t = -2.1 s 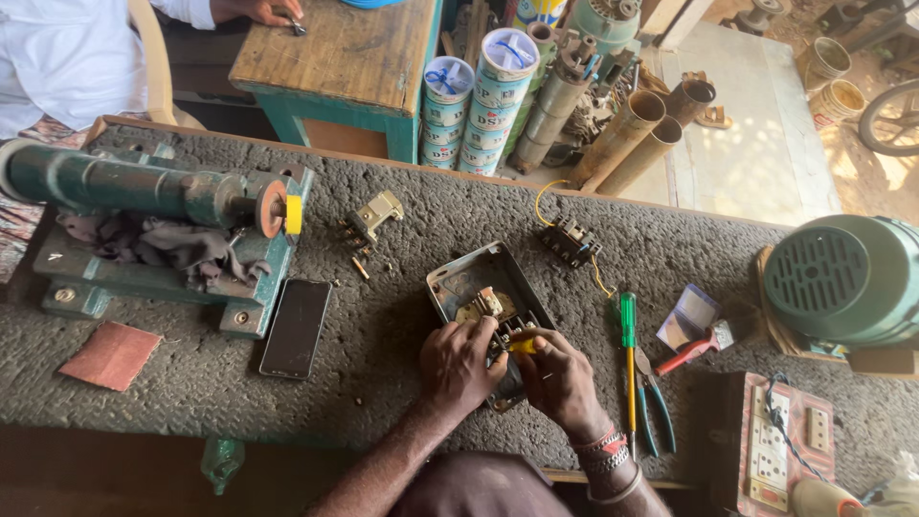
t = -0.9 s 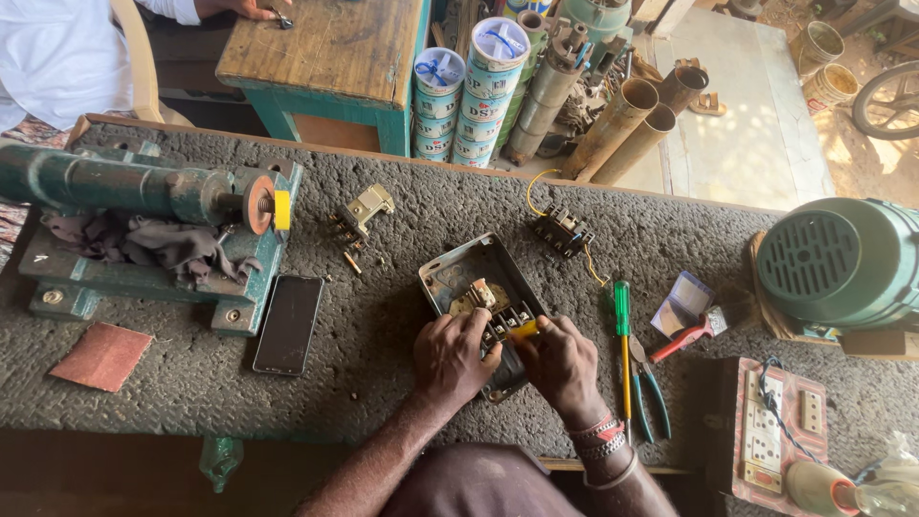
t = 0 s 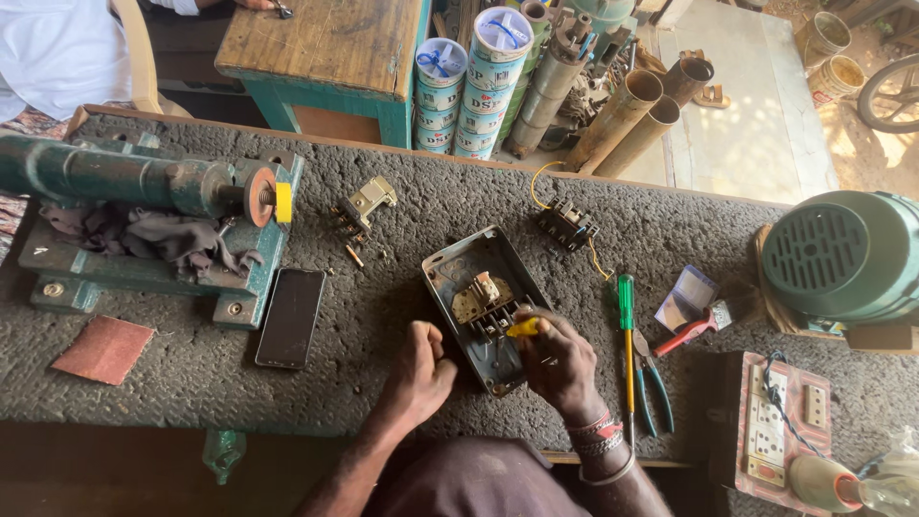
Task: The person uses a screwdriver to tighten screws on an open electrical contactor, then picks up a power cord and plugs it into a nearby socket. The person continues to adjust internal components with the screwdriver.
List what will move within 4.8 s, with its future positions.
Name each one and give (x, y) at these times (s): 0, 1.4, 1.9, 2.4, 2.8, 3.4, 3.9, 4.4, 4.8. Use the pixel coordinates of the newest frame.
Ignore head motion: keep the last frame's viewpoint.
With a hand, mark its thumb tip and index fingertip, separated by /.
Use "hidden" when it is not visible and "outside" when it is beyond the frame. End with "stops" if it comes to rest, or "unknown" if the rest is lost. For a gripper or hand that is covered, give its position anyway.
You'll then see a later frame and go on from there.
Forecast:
small yellow-handled screwdriver: (521, 329) (523, 331) (525, 388) (518, 391) (521, 380) (562, 352) stops
left hand: (441, 361)/(438, 344) (472, 358)/(472, 359) (483, 363)/(478, 355) (491, 372)/(481, 369) (491, 365)/(479, 359) (465, 353)/(466, 315) stops
right hand: (521, 334)/(542, 316) (515, 336)/(544, 320) (509, 381)/(502, 364) (492, 384)/(495, 372) (497, 372)/(498, 363) (490, 360)/(487, 344) stops

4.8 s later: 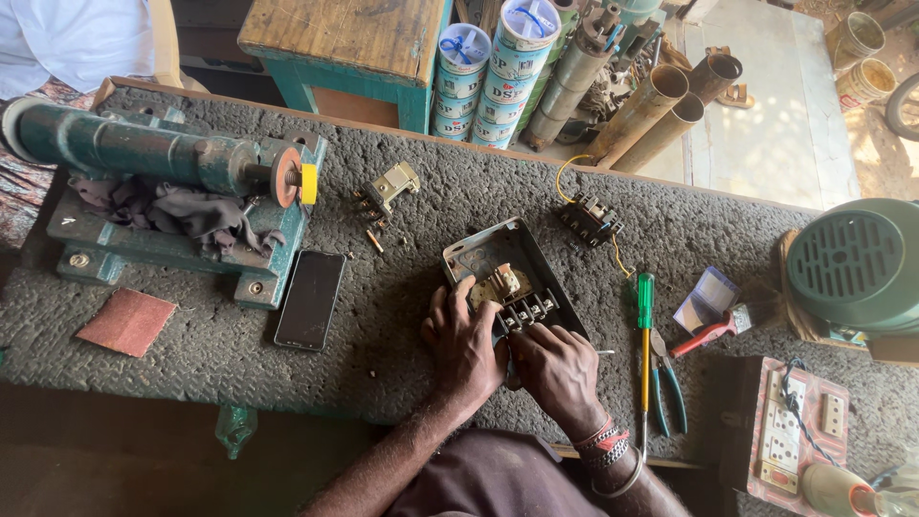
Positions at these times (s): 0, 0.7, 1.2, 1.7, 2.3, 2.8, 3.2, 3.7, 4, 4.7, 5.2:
small yellow-handled screwdriver: (596, 352) (594, 360) (594, 361) (594, 354) (594, 350) (599, 362) (553, 345) (560, 337) (543, 334) (537, 333) (535, 337)
left hand: (492, 344)/(495, 309) (486, 345)/(494, 305) (486, 348)/(493, 307) (492, 348)/(493, 307) (492, 343)/(493, 304) (485, 342)/(492, 308) (509, 338)/(493, 310) stops
right hand: (515, 353)/(512, 334) (513, 353)/(512, 339) (512, 351)/(512, 332) (510, 343)/(514, 334) (511, 351)/(513, 333) (521, 355)/(512, 333) (536, 358)/(537, 326) (563, 341)/(572, 319) (544, 336)/(552, 316) (540, 336)/(546, 316) (537, 339)/(540, 323)

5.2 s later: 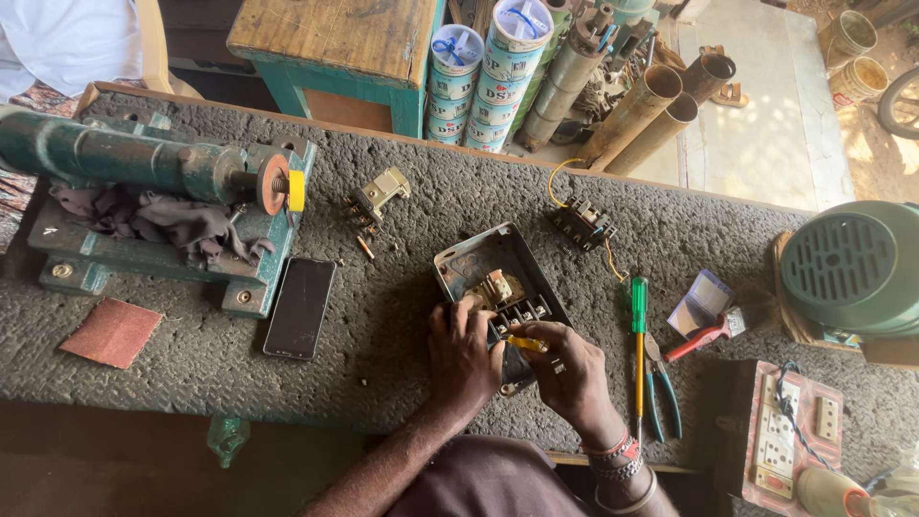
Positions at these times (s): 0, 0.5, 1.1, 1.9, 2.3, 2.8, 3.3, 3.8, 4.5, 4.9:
right hand: (526, 345)/(529, 330) (517, 343)/(523, 333) (517, 347)/(536, 335) (519, 348)/(538, 330) (516, 344)/(549, 331) (515, 346)/(551, 331) (513, 341)/(543, 324) (519, 349)/(537, 329) (524, 345)/(546, 328) (529, 345)/(553, 326)

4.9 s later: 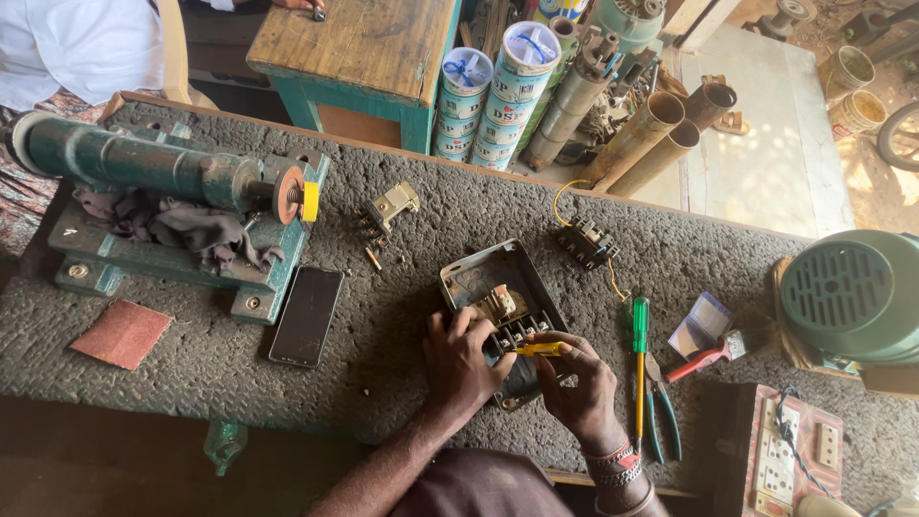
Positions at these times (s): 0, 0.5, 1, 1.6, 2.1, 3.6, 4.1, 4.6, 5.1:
right hand: (535, 359)/(560, 341) (539, 356)/(566, 341) (537, 356)/(565, 342) (540, 355)/(569, 342) (541, 354)/(570, 342) (518, 366)/(545, 349) (514, 368)/(545, 352) (520, 365)/(540, 349) (525, 359)/(527, 354)

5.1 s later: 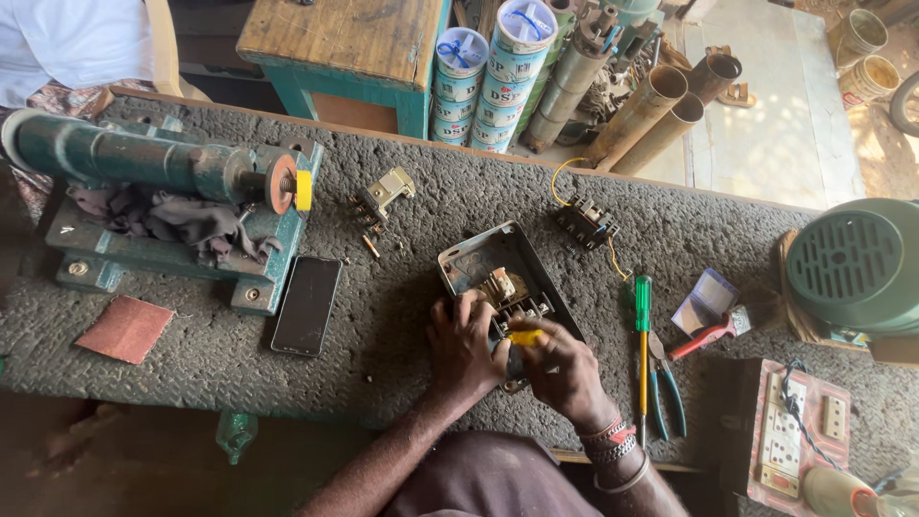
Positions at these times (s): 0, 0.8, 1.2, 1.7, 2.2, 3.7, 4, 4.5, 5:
small yellow-handled screwdriver: (524, 337) (529, 337) (528, 339) (526, 339) (520, 340) (523, 343) (537, 331) (631, 341) hidden
open black contactor box: (507, 302) (507, 303) (506, 304) (506, 305) (506, 304) (507, 305) (504, 304) (512, 309) (515, 321)
left hand: (503, 347)/(483, 307) (502, 347)/(486, 314) (500, 346)/(486, 316) (501, 346)/(485, 316) (501, 347)/(482, 311) (502, 348)/(485, 315) (503, 349)/(484, 318) (465, 286)/(453, 266) (460, 287)/(442, 292)
right hand: (521, 343)/(522, 337) (524, 349)/(548, 332) (517, 347)/(551, 333) (518, 343)/(545, 327) (519, 347)/(538, 332) (520, 353)/(539, 336) (532, 338)/(559, 325) (618, 338)/(643, 311) (577, 358)/(600, 322)

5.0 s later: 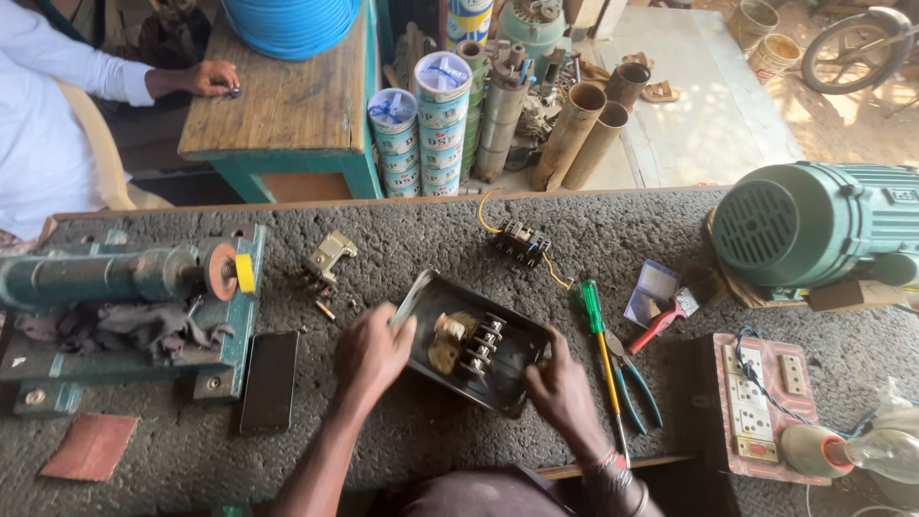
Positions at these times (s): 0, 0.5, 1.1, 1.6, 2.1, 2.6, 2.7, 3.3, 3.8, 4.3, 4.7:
small yellow-handled screwdriver: hidden hidden (574, 250) (551, 250) (548, 261) (551, 255) (554, 252) (522, 322) (514, 322) stops
open black contactor box: (468, 343) (455, 371) (467, 372) (471, 370) (473, 368) (472, 368) (472, 369) (465, 372) stops
black relay block with yellow wires: (521, 244) (521, 244) (521, 244) (524, 246) (520, 243) (525, 246) (524, 246) (469, 316) (460, 318) stops
left hand: (409, 323)/(394, 332) (463, 491)/(459, 471) (437, 403)/(413, 365) (429, 329)/(414, 295) (428, 322)/(414, 301) (423, 325)/(417, 300) (425, 324)/(420, 296) (408, 320)/(416, 296) (410, 331)/(416, 302) stops
right hand: (533, 365)/(549, 325) (458, 291)/(437, 286) (548, 249)/(549, 236) (536, 259)/(538, 232) (529, 247)/(538, 251) (535, 263)/(542, 232) (540, 254)/(536, 233) (495, 324)/(490, 302) (488, 330)/(479, 306) (492, 335)/(482, 310) (489, 337)/(479, 312)

